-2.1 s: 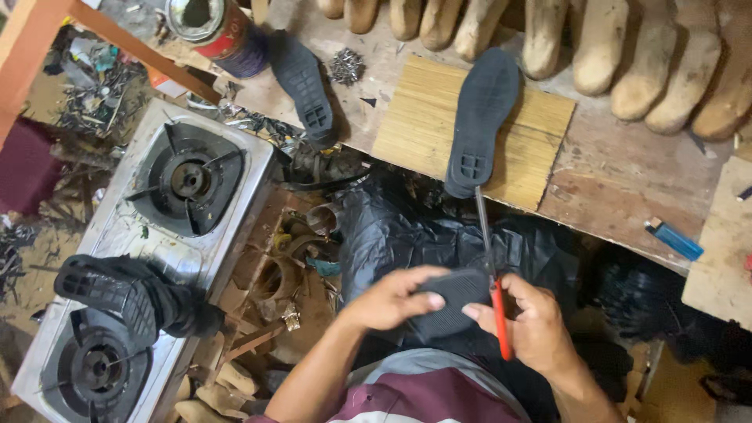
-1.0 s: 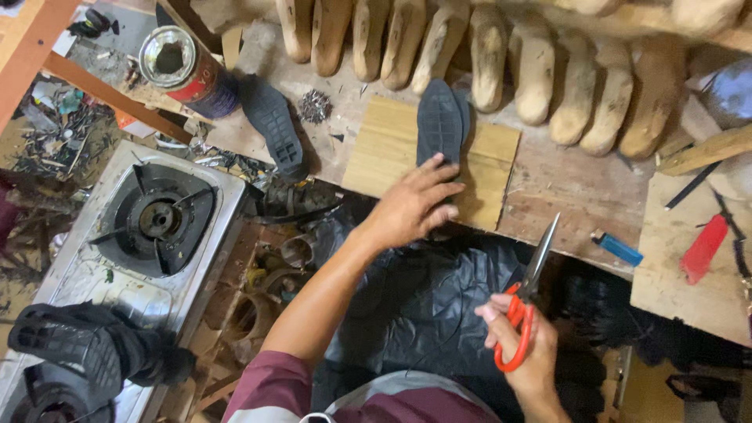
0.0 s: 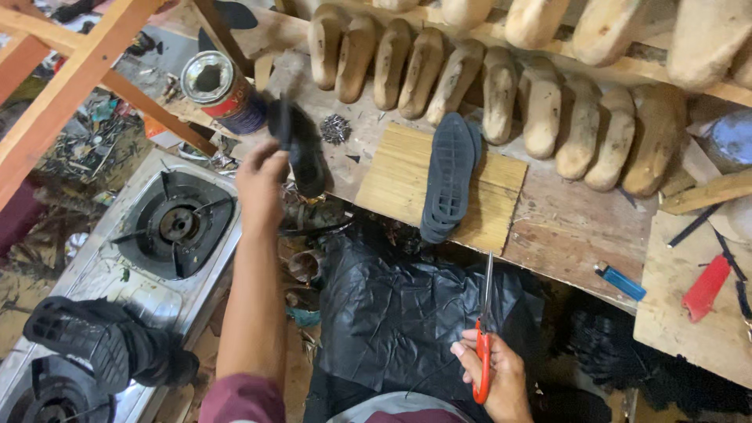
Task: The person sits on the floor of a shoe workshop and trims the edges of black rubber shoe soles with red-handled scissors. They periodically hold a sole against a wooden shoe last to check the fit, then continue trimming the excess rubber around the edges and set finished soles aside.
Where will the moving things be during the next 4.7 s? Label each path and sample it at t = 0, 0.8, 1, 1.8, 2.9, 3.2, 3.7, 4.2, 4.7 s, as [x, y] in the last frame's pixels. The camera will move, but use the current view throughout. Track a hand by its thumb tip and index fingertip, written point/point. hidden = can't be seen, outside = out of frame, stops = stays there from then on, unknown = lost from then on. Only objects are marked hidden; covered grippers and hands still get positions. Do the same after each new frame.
red-handled scissors: [485, 327] [434, 354] [434, 362] [432, 362] [444, 360] [456, 348] [438, 336] [427, 342] [426, 343]
black rubber sole: [286, 127] [361, 269] [353, 267] [369, 282] [394, 293] [401, 298] [381, 302] [385, 312] [388, 320]
left hand: [280, 155]/[273, 138] [369, 297]/[369, 271] [369, 303]/[369, 278] [374, 304]/[376, 287] [399, 309]/[400, 285] [390, 305]/[389, 277] [369, 301]/[367, 280] [377, 310]/[376, 289] [379, 320]/[379, 296]
right hand: [458, 351]/[464, 338] [425, 379]/[432, 357] [433, 388]/[438, 377] [424, 392]/[430, 377] [437, 377]/[438, 380] [437, 377]/[449, 372] [420, 366]/[446, 339] [410, 373]/[436, 347] [408, 378]/[432, 346]

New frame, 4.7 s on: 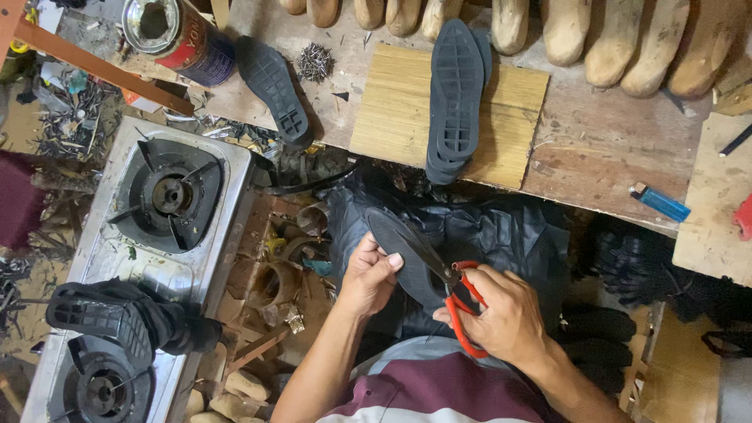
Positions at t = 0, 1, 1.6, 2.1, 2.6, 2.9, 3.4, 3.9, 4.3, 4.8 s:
red-handled scissors: [452, 278] [463, 286] [473, 297] [474, 299] [483, 303] [492, 305] [488, 313] [491, 317] [501, 322] [501, 319]
black rubber sole: [408, 258] [416, 268] [417, 278] [412, 276] [404, 271] [396, 281] [399, 296] [411, 297] [421, 304] [424, 302]
left hand: [398, 259]/[396, 234] [404, 268]/[405, 242] [405, 278]/[413, 248] [401, 279]/[409, 247] [390, 278]/[400, 244] [381, 285]/[398, 255] [383, 296]/[407, 267] [384, 297]/[426, 242] [393, 303]/[443, 240] [398, 305]/[440, 234]
right hand: [436, 317]/[459, 281] [448, 322]/[469, 283] [458, 334]/[480, 298] [462, 336]/[484, 306] [471, 342]/[490, 311] [483, 351]/[497, 308] [486, 360]/[499, 320] [495, 365]/[507, 321] [504, 369]/[516, 328] [505, 359]/[517, 328]

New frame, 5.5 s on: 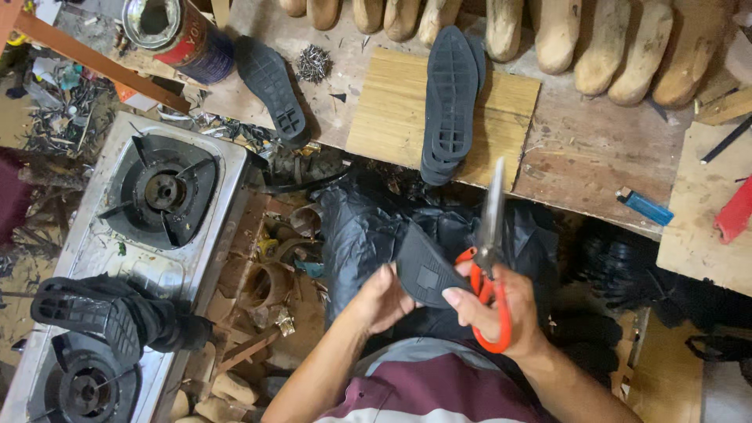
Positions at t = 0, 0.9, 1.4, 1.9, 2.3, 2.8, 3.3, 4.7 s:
red-handled scissors: [486, 258] [454, 297] [453, 298] [451, 296] [450, 291] [449, 295] [455, 285] [471, 309]
black rubber sole: [429, 270] [364, 233] [370, 240] [372, 240] [384, 248] [396, 258] [373, 228] [398, 285]
left hand: [400, 276]/[434, 258] [377, 253]/[367, 216] [380, 265]/[380, 230] [372, 242]/[367, 216] [381, 252]/[377, 226] [393, 262]/[393, 235] [352, 228]/[360, 201] [393, 295]/[407, 272]
right hand: [453, 293]/[462, 270] [441, 331]/[463, 304] [442, 337]/[464, 308] [440, 330]/[460, 306] [440, 329]/[459, 302] [436, 327]/[456, 310] [441, 315]/[455, 297] [463, 356]/[476, 305]

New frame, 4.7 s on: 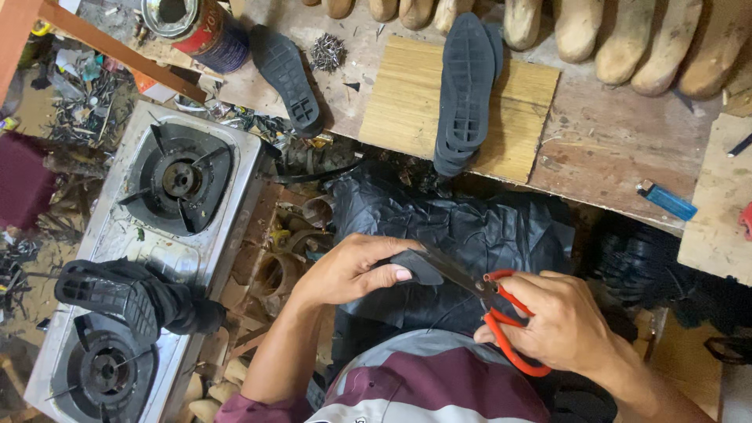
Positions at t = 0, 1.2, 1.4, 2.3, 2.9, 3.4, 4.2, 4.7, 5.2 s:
red-handled scissors: [486, 293] [469, 244] [470, 245] [485, 248] [493, 248] [541, 219] [560, 156] [542, 151] [542, 151]
black rubber sole: [414, 267] [405, 254] [405, 262] [392, 239] [395, 237] [416, 233] [403, 243] [396, 237] [387, 211]
left hand: [408, 276]/[423, 254] [385, 217]/[427, 229] [384, 216]/[427, 228] [327, 196]/[362, 172] [327, 198]/[363, 171] [321, 209]/[370, 180] [384, 279]/[393, 230] [402, 267]/[404, 236] [392, 234]/[396, 196]
right hand: [478, 340]/[492, 289] [457, 278]/[492, 254] [463, 278]/[492, 259] [459, 299]/[461, 263] [465, 295]/[469, 258] [507, 259]/[517, 226] [558, 183]/[581, 168] [505, 136]/[516, 133] [476, 125]/[484, 114]

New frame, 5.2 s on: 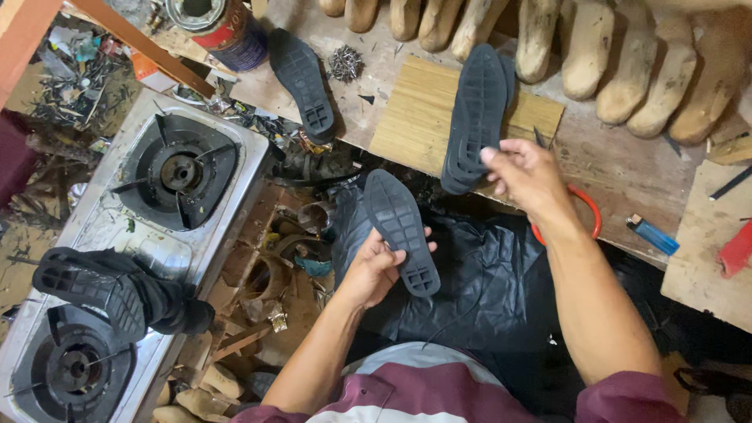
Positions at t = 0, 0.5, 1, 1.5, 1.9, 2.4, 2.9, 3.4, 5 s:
black rubber sole: [479, 108] [411, 219] [408, 225] [406, 215] [433, 163] [403, 155] [401, 112] [397, 93] [397, 93]
black rubber sole: hidden [479, 118] [479, 118] [479, 118] [479, 118] [479, 118] [475, 121] [432, 160] [462, 147]
left hand: [404, 254]/[408, 218] [385, 223]/[410, 201] [422, 251]/[415, 214] [414, 247]/[417, 209] [432, 200]/[430, 154] [408, 159]/[401, 127] [417, 132]/[402, 104] [424, 186]/[428, 144] [431, 150]/[426, 113]
right hand: [489, 157]/[496, 146] [457, 261]/[457, 234] [448, 280]/[448, 255] [442, 282]/[444, 252] [463, 250]/[471, 216] [442, 177]/[471, 143] [456, 165]/[478, 141] [431, 239]/[442, 217] [427, 274]/[446, 245]

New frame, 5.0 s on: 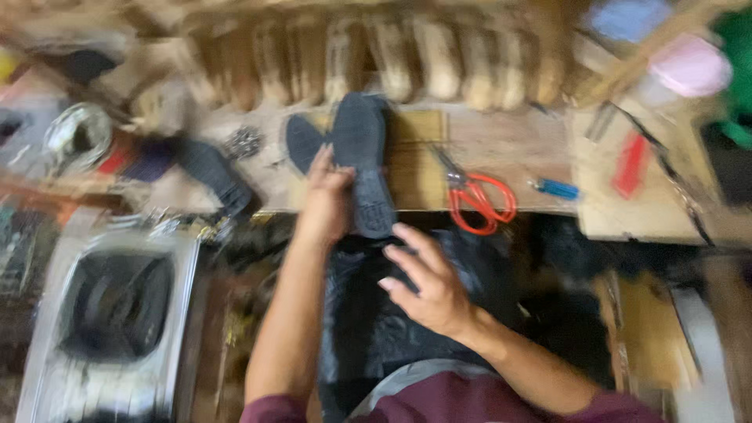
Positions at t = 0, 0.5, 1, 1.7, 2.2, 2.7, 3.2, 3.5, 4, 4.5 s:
black rubber sole: [363, 165] [396, 204] stops
black rubber sole: hidden outside outside [567, 339] [533, 308] [577, 323] outside outside stops
black rubber sole: hidden outside outside outside outside outside outside outside outside [551, 302]
left hand: [348, 176]/[332, 147] [362, 185]/[352, 157] [399, 243]/[409, 217] [555, 348]/[570, 328] [528, 329]/[552, 299] [541, 343]/[561, 320] [515, 331]/[531, 308] [496, 320]/[511, 297] [536, 353]/[555, 333] [530, 318]/[556, 277]
right hand: [386, 285]/[389, 252] [544, 384]/[555, 370] outside outside [547, 410]/[556, 404] outside outside outside outside [556, 373]/[564, 363]

